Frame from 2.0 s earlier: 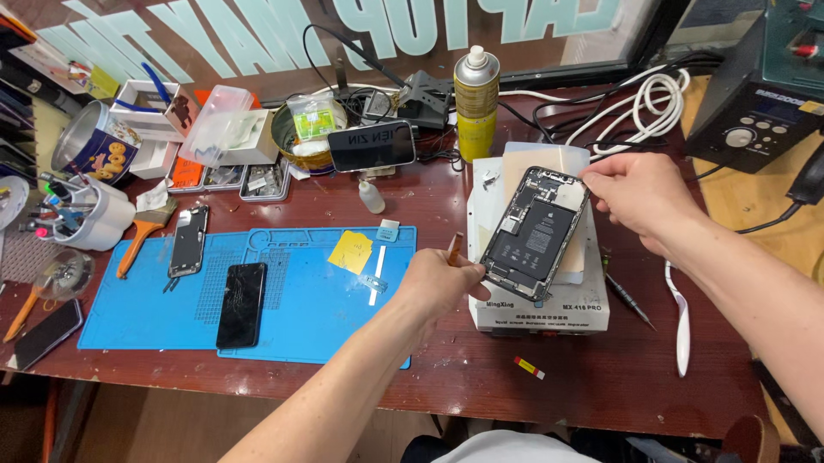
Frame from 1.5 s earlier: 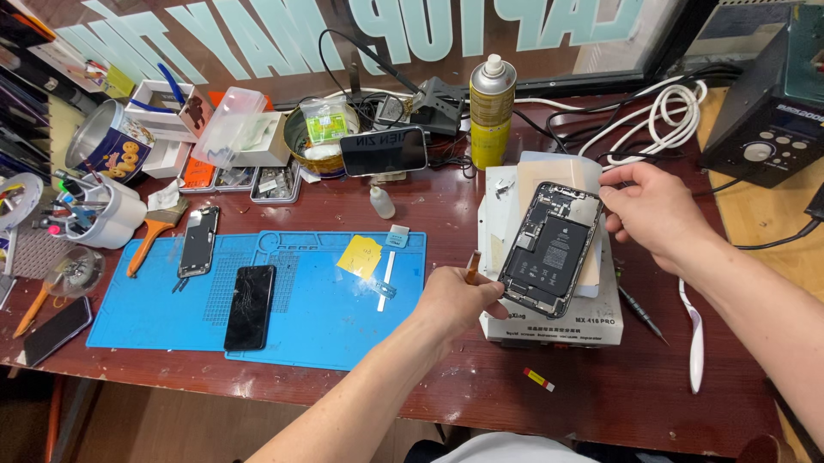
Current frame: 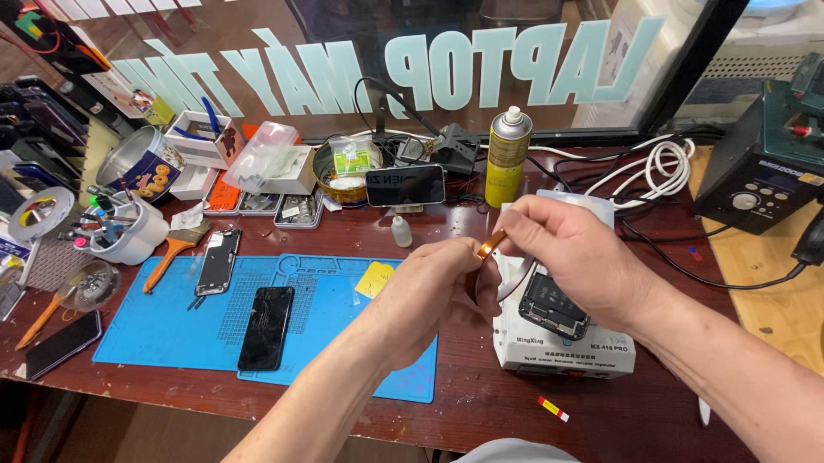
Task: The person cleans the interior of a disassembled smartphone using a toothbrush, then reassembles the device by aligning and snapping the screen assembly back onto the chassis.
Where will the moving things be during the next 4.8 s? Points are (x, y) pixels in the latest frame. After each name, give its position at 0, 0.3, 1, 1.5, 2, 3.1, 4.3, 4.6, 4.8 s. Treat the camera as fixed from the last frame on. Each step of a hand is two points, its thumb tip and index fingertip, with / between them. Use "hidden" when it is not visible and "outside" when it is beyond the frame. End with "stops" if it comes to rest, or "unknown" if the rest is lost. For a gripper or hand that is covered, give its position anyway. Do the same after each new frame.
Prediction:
roll of amber tape: (500, 268) (502, 267) (501, 262) (489, 231) (475, 222) (540, 262) (494, 217) stops
left hand: (474, 250)/(488, 278) (476, 241)/(488, 272) (481, 247)/(490, 274) (490, 262)/(509, 254) (513, 257)/(514, 254) (551, 245)/(526, 280) (545, 229)/(519, 218) (545, 229)/(526, 221) (545, 230)/(528, 223)
right hand: (502, 213)/(488, 236) (495, 226)/(485, 236) (500, 219)/(490, 230) (514, 209)/(513, 185) (516, 229)/(514, 222) (580, 224)/(572, 235) (600, 245)/(600, 254) stops

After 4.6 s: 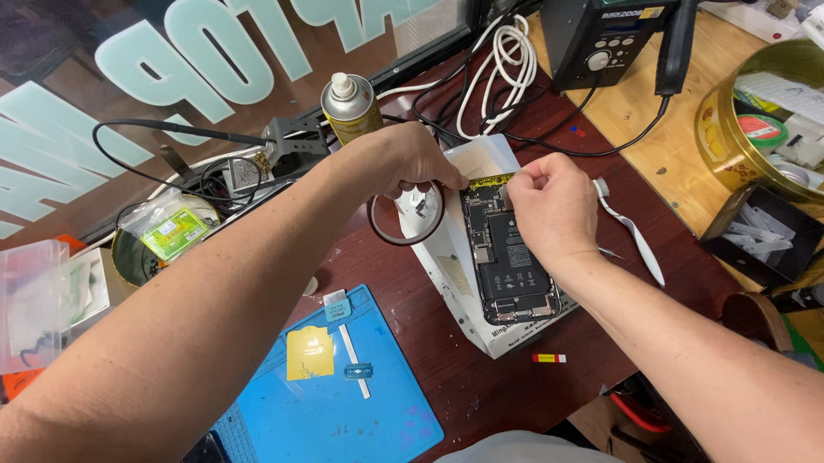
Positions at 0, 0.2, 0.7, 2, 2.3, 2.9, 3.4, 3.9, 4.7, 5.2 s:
roll of amber tape: (406, 208) (407, 209) (405, 210) (413, 210) (413, 212) (416, 217) stops
small blue razor blade: (359, 370) (359, 370) (359, 370) (359, 370) (359, 370) (359, 370) (359, 370) (352, 393) (475, 174) (481, 163)
right hand: (519, 176)/(523, 186) (519, 175)/(524, 183) (512, 183)/(523, 183) (480, 182)/(520, 182) (475, 189)/(520, 182) (469, 192)/(515, 175) (395, 360)/(400, 354) (364, 395)/(361, 380) (490, 176)/(489, 176) (472, 182)/(477, 181)

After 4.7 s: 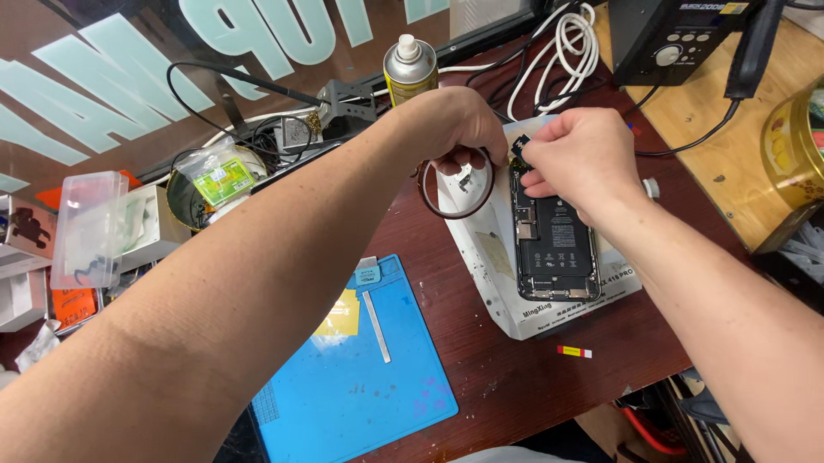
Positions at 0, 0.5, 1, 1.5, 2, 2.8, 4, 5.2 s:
roll of amber tape: (457, 181) (458, 180) (433, 188) hidden (317, 411) (186, 352) (300, 332) (300, 332)
small blue razor blade: (520, 147) (529, 133) (540, 117) (473, 151) (411, 278) (389, 348) hidden hidden
left hand: (501, 165)/(491, 159) (499, 166)/(487, 157) (481, 159)/(475, 167) (469, 259)/(474, 191) (346, 341)/(344, 317) (277, 309)/(259, 289) (505, 178)/(503, 153) (498, 257)/(493, 265)
right hand: (535, 151)/(534, 152) (516, 155)/(521, 155) (543, 115)/(548, 113) (485, 152)/(487, 146) (422, 274)/(424, 256) (469, 265)/(472, 243) (600, 171)/(576, 143) (584, 203)/(596, 206)

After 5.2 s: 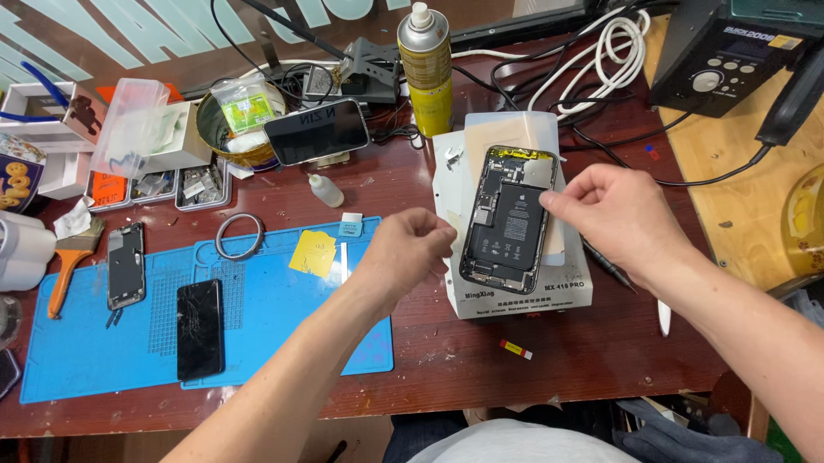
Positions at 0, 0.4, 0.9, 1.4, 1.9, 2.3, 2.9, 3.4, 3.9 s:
opened smartphone chassis: (509, 219) (505, 222) (512, 204) (523, 181) (534, 158) (543, 137) (556, 128) (571, 127) (601, 81)
left hand: (451, 233)/(450, 241) (467, 267)/(468, 267) (475, 256)/(482, 255) (499, 224)/(512, 220) (504, 229)/(516, 205) (504, 218)/(518, 191) (479, 207)/(524, 176) (499, 148)/(517, 141) (502, 103)/(506, 112)
right hand: (549, 203)/(563, 211) (548, 211)/(554, 217) (570, 202)/(550, 220) (570, 193)/(535, 203) (580, 188)/(540, 187) (577, 221)/(543, 174) (589, 211)/(551, 167) (614, 135)/(581, 126) (633, 59)/(619, 70)

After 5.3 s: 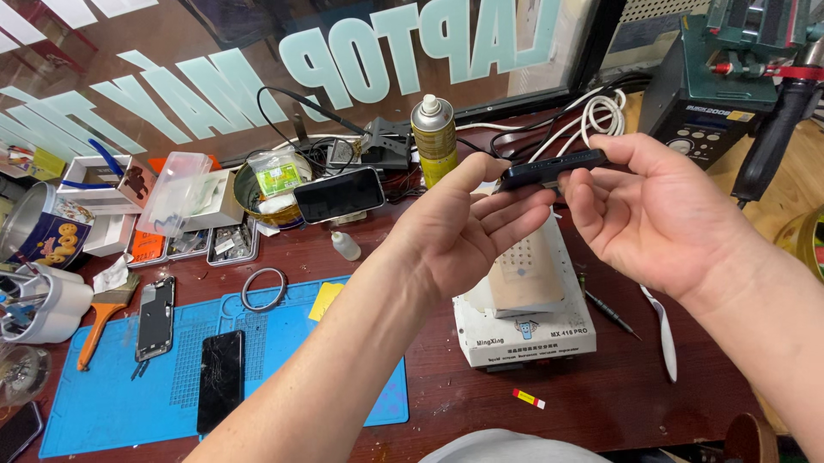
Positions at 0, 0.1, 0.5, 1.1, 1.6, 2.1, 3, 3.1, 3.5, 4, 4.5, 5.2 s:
left hand: (502, 162)/(516, 177) (504, 165)/(517, 177) (503, 166)/(520, 182) (500, 166)/(520, 186) (496, 171)/(525, 193) (495, 173)/(523, 193) (498, 173)/(524, 193) (499, 174)/(523, 193) (501, 173)/(526, 192) (500, 176)/(526, 194) stops

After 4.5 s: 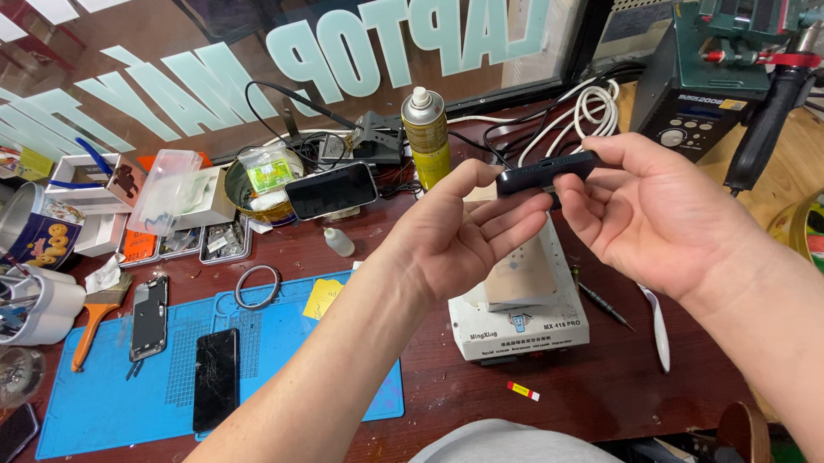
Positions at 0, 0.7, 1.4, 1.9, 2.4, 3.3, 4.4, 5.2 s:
opened smartphone chassis: (546, 172) (544, 175) (525, 96) (531, 98) (528, 113) (550, 163) (478, 176) (403, 220)
left hand: (493, 171)/(523, 189) (493, 174)/(519, 190) (496, 180)/(458, 85) (500, 181)/(463, 90) (498, 184)/(466, 102) (496, 163)/(517, 161) (439, 178)/(442, 168) (363, 214)/(401, 203)
right hand: (596, 141)/(578, 164) (592, 144)/(573, 166) (601, 157)/(569, 118) (607, 161)/(579, 118) (609, 153)/(575, 121) (607, 133)/(579, 136) (531, 160)/(509, 159) (627, 294)/(642, 286)

